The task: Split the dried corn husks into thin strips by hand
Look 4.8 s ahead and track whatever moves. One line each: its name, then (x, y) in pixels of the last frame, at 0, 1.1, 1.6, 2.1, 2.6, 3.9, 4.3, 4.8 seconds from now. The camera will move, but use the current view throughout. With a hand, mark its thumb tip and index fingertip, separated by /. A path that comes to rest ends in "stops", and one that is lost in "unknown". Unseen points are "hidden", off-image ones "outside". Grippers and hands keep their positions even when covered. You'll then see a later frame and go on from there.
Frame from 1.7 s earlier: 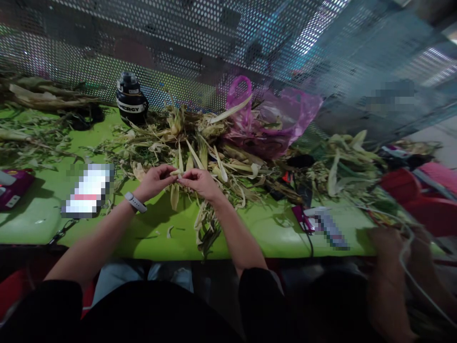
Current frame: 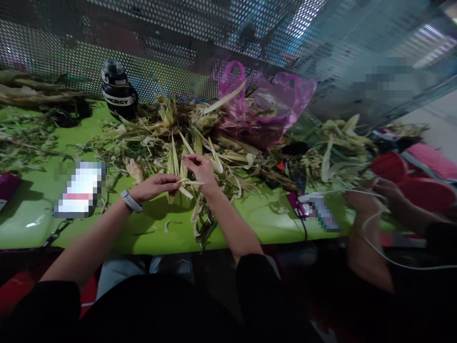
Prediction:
pale split corn husk piece: (184, 182) (176, 167) (167, 160) (167, 160) (167, 164) (174, 178) (177, 182) (178, 178)
left hand: (182, 187)/(181, 191) (178, 173)/(174, 179) (168, 163)/(169, 166) (167, 163)/(167, 159) (174, 169)/(167, 167) (183, 186)/(172, 195) (186, 190)/(169, 196) (178, 173)/(179, 185)
right hand: (181, 158)/(182, 160) (187, 154)/(187, 169) (166, 172)/(167, 177) (180, 160)/(178, 176) (175, 164)/(180, 175) (170, 176)/(170, 178) (168, 172)/(169, 174) (177, 162)/(185, 175)

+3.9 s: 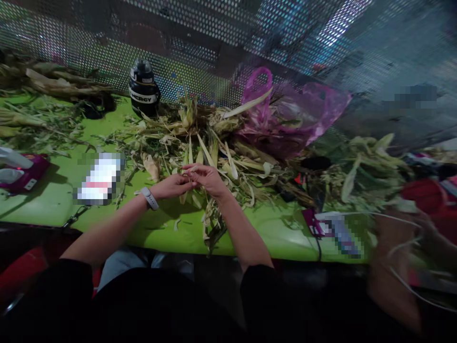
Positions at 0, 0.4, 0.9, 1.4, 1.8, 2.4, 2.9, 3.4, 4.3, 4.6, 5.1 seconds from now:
pale split corn husk piece: (190, 176) (193, 181) (194, 177) (195, 178) (186, 157) (185, 162) (181, 159) (188, 168) (186, 166) (184, 162) (191, 165)
left hand: (198, 185)/(186, 193) (201, 190)/(182, 193) (196, 172)/(194, 184) (199, 180)/(186, 188) (184, 157)/(188, 155) (185, 159)/(182, 156) (186, 160)/(181, 160) (193, 170)/(190, 175) (187, 161)/(184, 164) (186, 161)/(182, 161) (191, 169)/(191, 168)
right hand: (187, 174)/(186, 176) (185, 170)/(185, 172) (196, 161)/(201, 175) (199, 159)/(208, 172) (191, 167)/(192, 172) (185, 172)/(188, 181) (187, 166)/(191, 179) (196, 161)/(199, 178) (190, 166)/(194, 177) (194, 162)/(199, 171) (196, 161)/(195, 163)

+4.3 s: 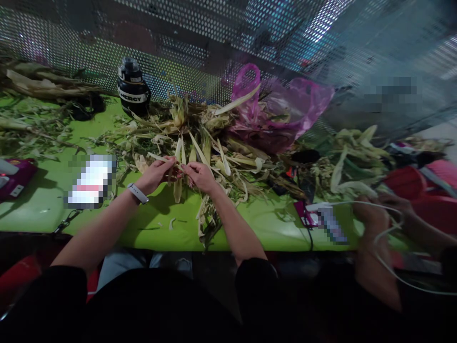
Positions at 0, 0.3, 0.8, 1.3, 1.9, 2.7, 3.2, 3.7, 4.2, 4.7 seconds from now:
pale split corn husk piece: (178, 166) (176, 162) (183, 164) (185, 176) (186, 178) (189, 166) (176, 156) (176, 159) (174, 159) (182, 157)
left hand: (178, 160)/(176, 163) (178, 160)/(174, 161) (183, 168)/(183, 167) (188, 182)/(183, 183) (183, 177)/(182, 178) (187, 182)/(190, 167) (176, 156)/(168, 152) (178, 162)/(179, 154) (176, 162)/(177, 152) (179, 172)/(187, 152)
right hand: (182, 165)/(186, 175) (186, 161)/(192, 170) (188, 160)/(187, 161) (182, 167)/(182, 168) (184, 168)/(183, 169) (196, 165)/(194, 158) (180, 164)/(179, 168) (182, 167)/(181, 167) (178, 172)/(178, 173) (200, 156)/(197, 155)

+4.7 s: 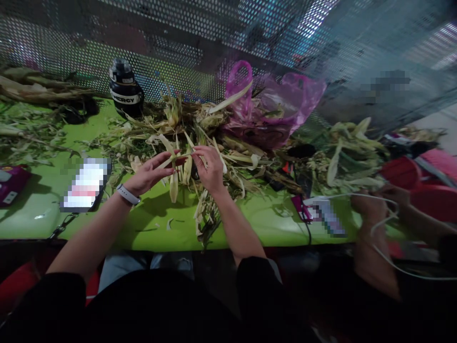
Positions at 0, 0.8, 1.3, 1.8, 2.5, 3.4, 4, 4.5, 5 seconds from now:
left hand: (173, 172)/(180, 153) (168, 159)/(165, 155) (169, 160)/(167, 151) (176, 167)/(175, 159) (172, 170)/(173, 170) (170, 162)/(165, 155) (173, 167)/(174, 165) stops
right hand: (193, 156)/(191, 155) (178, 168)/(181, 167) (176, 167)/(176, 168) (179, 163)/(181, 163) (176, 167)/(175, 168) (175, 165)/(179, 156) (177, 168)/(176, 167) (182, 160)/(184, 162) (180, 164)/(178, 162)

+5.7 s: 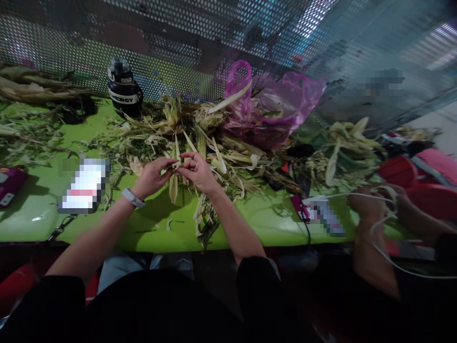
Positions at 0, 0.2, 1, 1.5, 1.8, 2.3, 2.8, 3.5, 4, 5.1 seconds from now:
left hand: (175, 171)/(179, 163) (177, 171)/(179, 163) (176, 171)/(178, 163) (176, 167)/(175, 162) (178, 168)/(177, 163) (176, 170)/(178, 163) (177, 172)/(178, 164) (180, 177)/(185, 174) (182, 172)/(180, 173) (173, 162)/(168, 163)
right hand: (176, 169)/(183, 157) (177, 168)/(184, 156) (179, 166)/(183, 157) (178, 167)/(185, 152) (180, 164)/(183, 165) (176, 167)/(182, 162) (176, 166)/(180, 160) (182, 163)/(186, 162) (188, 154)/(186, 160) (171, 170)/(174, 178)

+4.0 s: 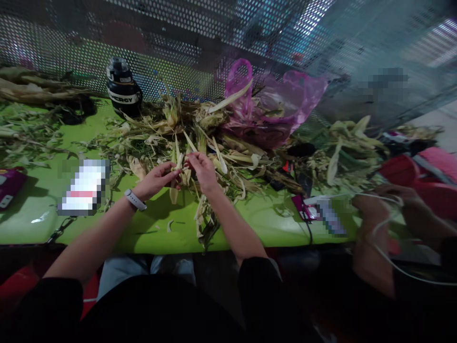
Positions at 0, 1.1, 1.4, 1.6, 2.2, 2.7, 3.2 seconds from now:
pale split corn husk piece: (181, 167) (169, 165) stops
left hand: (182, 173)/(180, 174) (173, 162)/(168, 163) (167, 157)/(163, 160) (173, 161)/(169, 164) (173, 162)/(177, 167) (172, 161)/(176, 164) (174, 164)/(168, 171)
right hand: (189, 155)/(186, 161) (172, 171)/(174, 178) (170, 170)/(168, 175) (163, 177)/(166, 177) (170, 169)/(171, 175) (164, 182)/(172, 186) (165, 175)/(166, 178)

